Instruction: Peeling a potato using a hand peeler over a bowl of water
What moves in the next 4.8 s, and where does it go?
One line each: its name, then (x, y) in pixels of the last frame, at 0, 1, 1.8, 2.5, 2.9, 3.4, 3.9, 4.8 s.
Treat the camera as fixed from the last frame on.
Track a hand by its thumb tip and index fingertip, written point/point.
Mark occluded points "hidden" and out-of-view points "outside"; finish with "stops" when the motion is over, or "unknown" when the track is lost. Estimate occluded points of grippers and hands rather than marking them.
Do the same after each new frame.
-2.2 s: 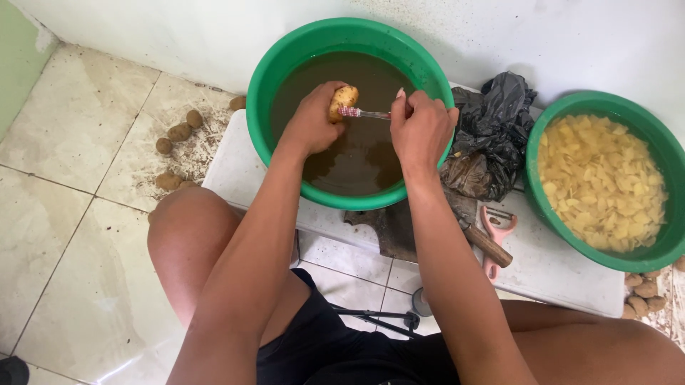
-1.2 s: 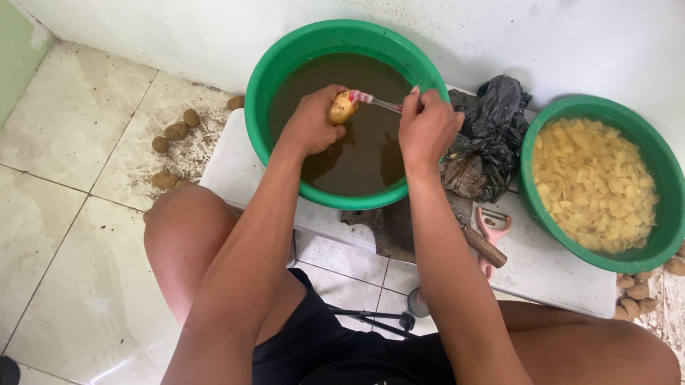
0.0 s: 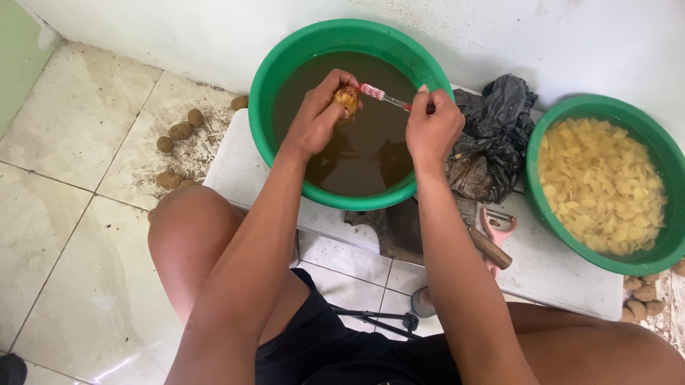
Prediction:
red and white toothbrush: (395, 102) (395, 104) (389, 105) (378, 112) (396, 100) (398, 101) (396, 103) (393, 105)
left hand: (342, 108)/(356, 94) (343, 98)/(364, 96) (359, 126)/(355, 96) (354, 131)/(352, 100) (351, 106)/(357, 93) (348, 104)/(358, 91) (345, 104)/(354, 94) (349, 108)/(352, 98)
right hand: (426, 87)/(429, 119) (428, 93)/(417, 115) (410, 92)/(411, 114) (407, 96)/(411, 119) (433, 91)/(423, 115) (434, 91)/(423, 115) (432, 92)/(421, 116) (427, 93)/(419, 115)

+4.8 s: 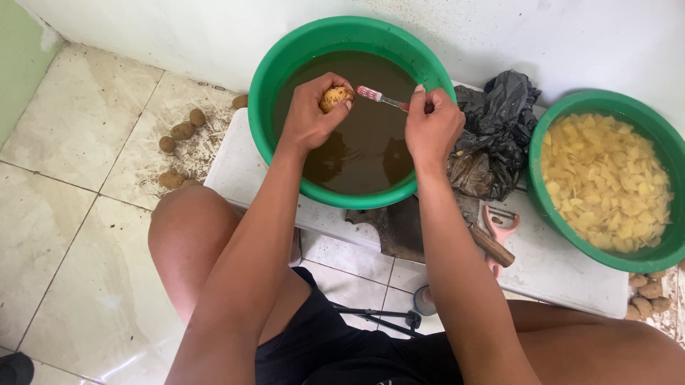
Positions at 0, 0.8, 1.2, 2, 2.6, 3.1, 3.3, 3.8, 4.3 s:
yellow potato: (336, 99) (342, 104) (342, 101) (349, 107) (341, 108) (344, 105) (344, 105) (342, 103) (333, 97)
red and white toothbrush: (393, 102) (382, 111) (386, 100) (377, 109) (380, 106) (384, 103) (378, 107) (386, 100) (386, 100)
left hand: (349, 105)/(352, 95) (354, 121)/(354, 101) (349, 121)/(348, 91) (352, 127)/(350, 91) (342, 124)/(349, 93) (343, 125)/(355, 99) (342, 124)/(355, 97) (340, 124)/(353, 95) (332, 119)/(344, 92)
right hand: (427, 89)/(420, 112) (409, 87)/(408, 111) (418, 85)/(418, 109) (408, 87)/(410, 106) (414, 87)/(416, 108) (410, 85)/(413, 108) (410, 87)/(410, 111) (419, 83)/(424, 113) (421, 84)/(421, 112)

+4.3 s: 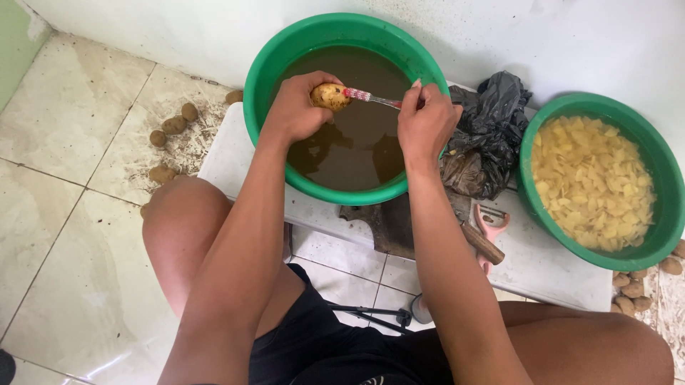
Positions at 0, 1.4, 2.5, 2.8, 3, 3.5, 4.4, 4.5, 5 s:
yellow potato: (330, 96) (326, 106) (330, 109) (334, 111) (334, 113) (341, 107) (347, 124) stops
red and white toothbrush: (382, 101) (377, 111) (380, 108) (380, 109) (377, 110) (400, 80) (379, 97) stops
left hand: (329, 118)/(341, 92) (326, 109)/(340, 101) (321, 99)/(335, 100) (328, 108)/(340, 102) (329, 110)/(340, 104) (332, 96)/(344, 98) (343, 115)/(351, 106) stops
right hand: (417, 86)/(417, 113) (408, 88)/(414, 116) (413, 86)/(420, 118) (411, 87)/(419, 118) (408, 87)/(416, 118) (380, 101)/(378, 110) (352, 131)/(358, 109) stops

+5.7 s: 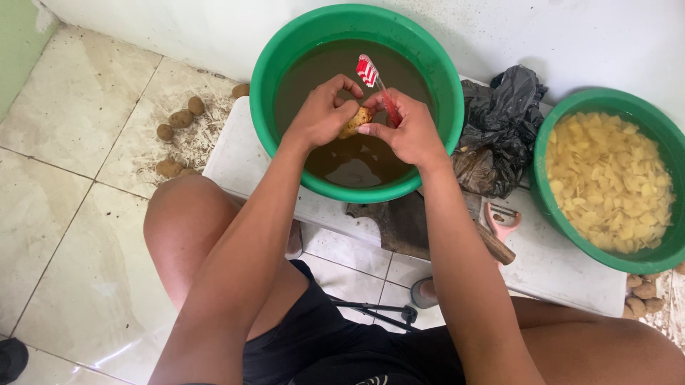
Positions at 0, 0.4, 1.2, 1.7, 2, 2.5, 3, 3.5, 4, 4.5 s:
yellow potato: (356, 120) (356, 120) (356, 117) (357, 118) (358, 117) (357, 117) (356, 118) (343, 90) (347, 90) (336, 83)
red and white toothbrush: (383, 92) (383, 92) (385, 88) (386, 89) (383, 91) (384, 88) (385, 88) (377, 77) (372, 99) (385, 91)
left hand: (350, 107)/(362, 96) (350, 106)/(362, 94) (350, 102)/(369, 96) (352, 108)/(369, 97) (352, 106)/(368, 99) (352, 108)/(368, 99) (353, 103)/(370, 100) (351, 105)/(350, 77) (357, 107)/(358, 72) (351, 99)/(348, 64)
right hand: (358, 128)/(365, 104) (358, 127)/(363, 104) (360, 121)/(366, 100) (360, 124)/(367, 101) (359, 125)/(366, 102) (360, 123)/(366, 101) (359, 123)/(366, 100) (396, 83)/(388, 99) (377, 89)/(405, 116) (391, 79)/(414, 113)

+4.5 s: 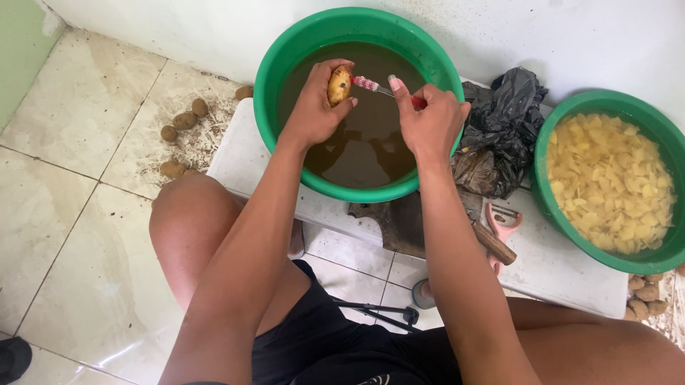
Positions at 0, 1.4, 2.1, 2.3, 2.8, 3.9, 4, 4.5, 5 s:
yellow potato: (339, 84) (337, 97) (340, 101) (344, 102) (351, 96) (354, 96) (351, 96) (350, 94) (350, 91)
red and white toothbrush: (387, 92) (382, 95) (376, 101) (378, 104) (389, 99) (371, 115) (388, 98) (393, 96) (378, 103)
left hand: (354, 100)/(351, 66) (328, 79)/(349, 75) (333, 78)/(358, 81) (337, 80)/(361, 87) (360, 117)/(360, 69) (360, 123)/(361, 72) (362, 124)/(361, 76) (358, 124)/(362, 73) (357, 110)/(360, 64)
right hand: (393, 81)/(416, 114) (392, 84)/(412, 115) (387, 83)/(413, 112) (393, 83)/(414, 114) (407, 80)/(421, 114) (388, 86)/(403, 111) (401, 79)/(412, 108) (408, 79)/(414, 105) (392, 86)/(397, 110)

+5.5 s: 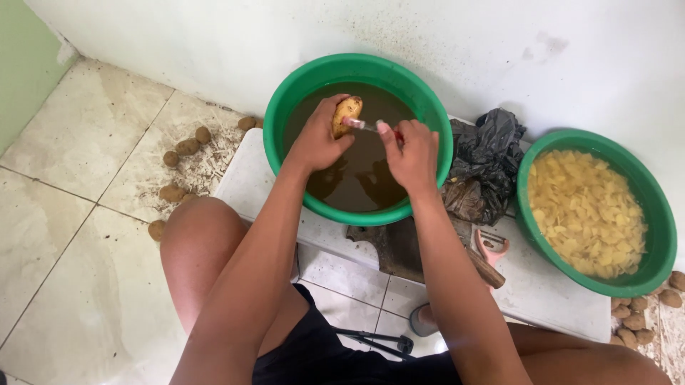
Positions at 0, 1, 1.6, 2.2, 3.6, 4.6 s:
yellow potato: (346, 115) (352, 121) (360, 121) (363, 131) (344, 127) (342, 120)
red and white toothbrush: (374, 127) (392, 116) (401, 115) (395, 120) (384, 120) (393, 115)
left hand: (354, 136)/(350, 96) (348, 140)/(353, 103) (367, 143)/(366, 100) (353, 147)/(364, 112) (336, 92)/(354, 111) (353, 120)/(354, 111)
right hand: (383, 124)/(398, 139) (403, 112)/(408, 134) (410, 108)/(408, 135) (405, 112)/(397, 140) (385, 122)/(394, 136) (400, 114)/(401, 136)

